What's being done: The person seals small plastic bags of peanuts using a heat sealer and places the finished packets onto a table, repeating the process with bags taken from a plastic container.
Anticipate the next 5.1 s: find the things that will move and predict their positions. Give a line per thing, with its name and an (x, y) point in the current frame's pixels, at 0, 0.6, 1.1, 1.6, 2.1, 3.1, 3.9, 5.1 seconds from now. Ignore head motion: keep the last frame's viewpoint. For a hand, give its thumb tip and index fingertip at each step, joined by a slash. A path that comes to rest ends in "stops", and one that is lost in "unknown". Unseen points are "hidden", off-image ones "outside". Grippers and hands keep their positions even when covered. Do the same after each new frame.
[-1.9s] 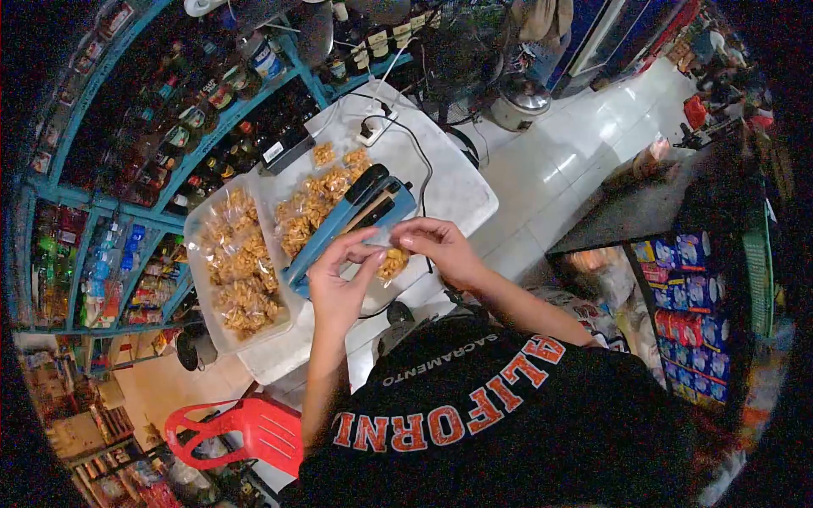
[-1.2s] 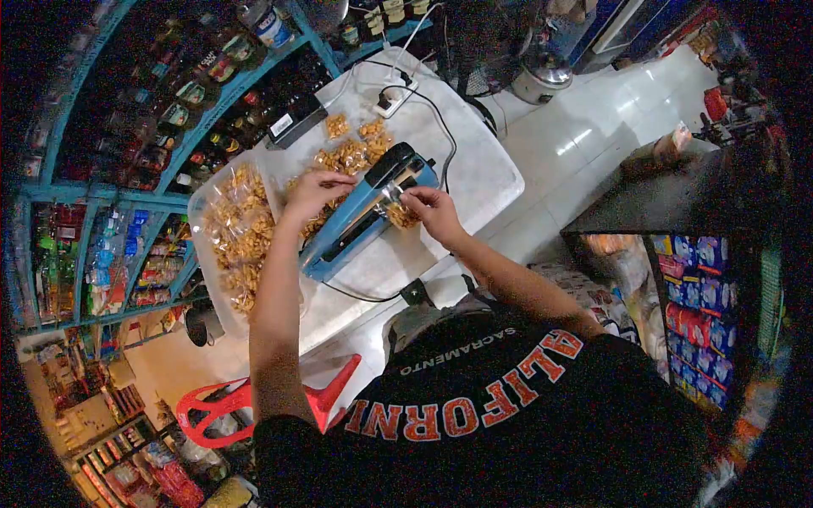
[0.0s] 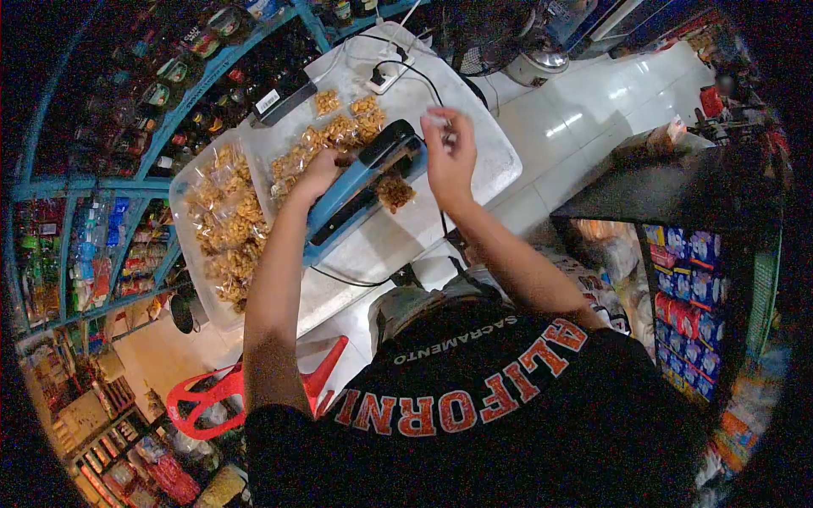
left hand: (354, 170)/(353, 164) (348, 167)/(346, 166) (351, 171)/(351, 168) (354, 159)/(349, 156) (376, 141)/(366, 146) stops
right hand: (421, 122)/(431, 113) (380, 119)/(388, 100) (387, 122)/(392, 106) (387, 123)/(396, 112) (384, 123)/(393, 124) (391, 123)/(388, 118) stops

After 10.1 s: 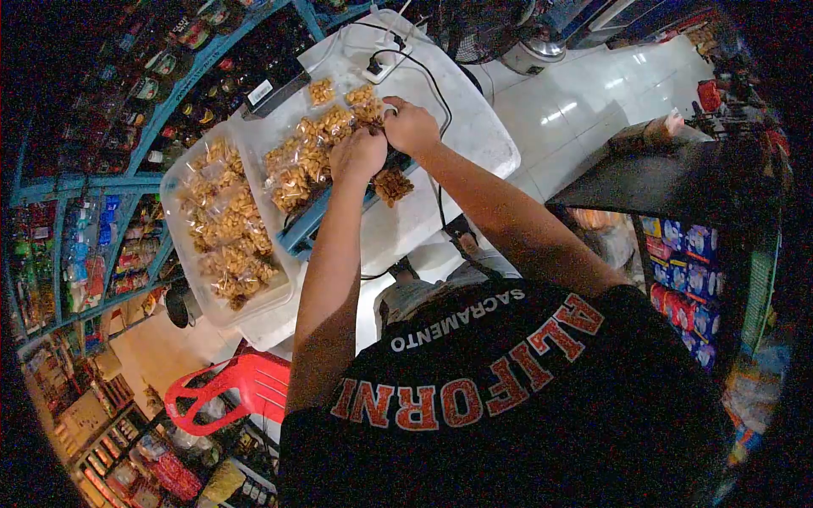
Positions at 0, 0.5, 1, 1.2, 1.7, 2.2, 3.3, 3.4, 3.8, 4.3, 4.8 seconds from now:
left hand: (377, 131)/(368, 137) (374, 131)/(367, 139) (376, 129)/(367, 137) (376, 129)/(367, 137) (375, 129)/(367, 138) (375, 129)/(368, 136) (374, 131)/(365, 138) (374, 129)/(365, 138) (380, 126)/(365, 134) (413, 136)/(393, 123) (411, 145)/(393, 127)
right hand: (388, 114)/(387, 101) (387, 113)/(388, 104) (391, 112)/(387, 102) (389, 108)/(387, 104) (390, 108)/(387, 103) (386, 111)/(387, 103) (389, 111)/(385, 103) (390, 111)/(386, 104) (383, 110)/(388, 100) (420, 207)/(412, 205) (404, 189)/(399, 189)

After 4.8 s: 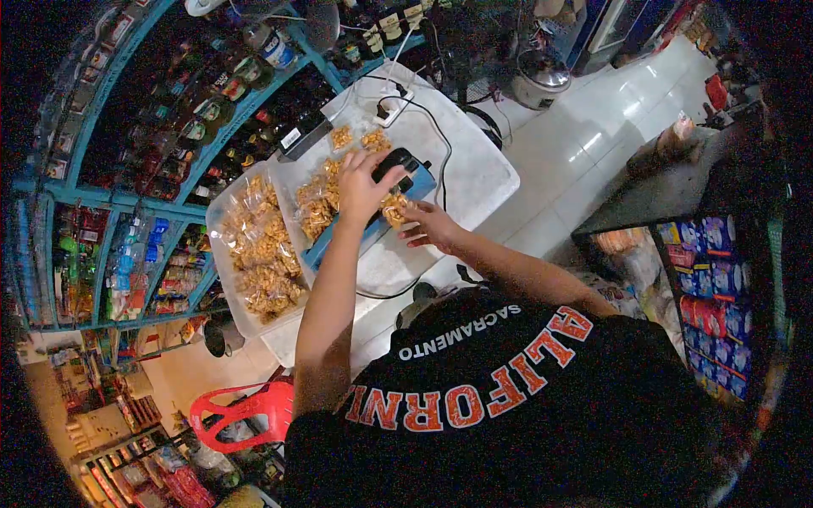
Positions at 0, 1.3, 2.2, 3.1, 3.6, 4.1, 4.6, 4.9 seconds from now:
small clear bag of peanuts: (396, 211) (390, 204) (461, 176) (422, 214) (260, 201) (294, 183) (288, 180) (288, 180)
left hand: (401, 169)/(386, 155) (363, 191)/(364, 189) (339, 166)/(336, 156) (370, 201)/(367, 196) (269, 194)/(262, 191) (292, 179)/(286, 178) (234, 288)/(234, 292) (255, 292)/(241, 286)
right hand: (402, 208)/(401, 211) (396, 209)/(397, 207) (470, 188)/(466, 180) (439, 228)/(425, 205) (434, 228)/(424, 216) (443, 216)/(436, 206) (405, 225)/(400, 217) (399, 235)/(395, 225)

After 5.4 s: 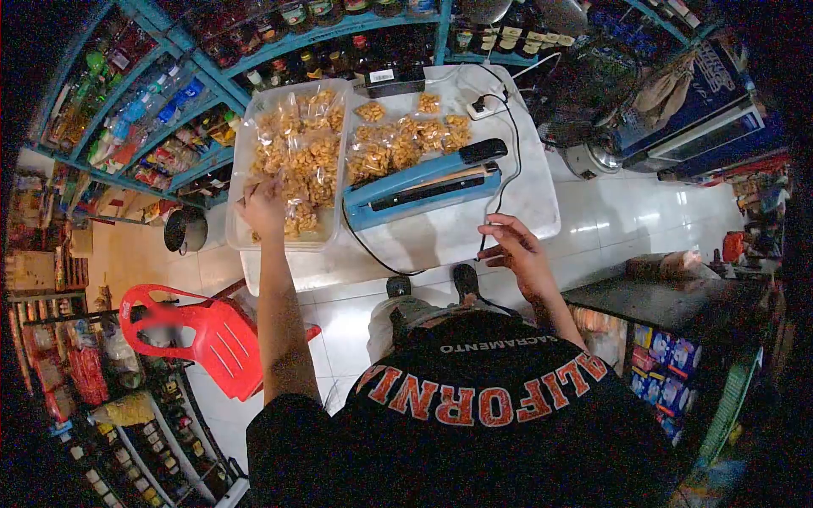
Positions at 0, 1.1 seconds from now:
small clear bag of peanuts: (264, 190) (488, 214)
left hand: (278, 184)/(272, 183) (492, 219)/(487, 200)
right hand: (499, 231)/(491, 219) (493, 225)/(492, 195)

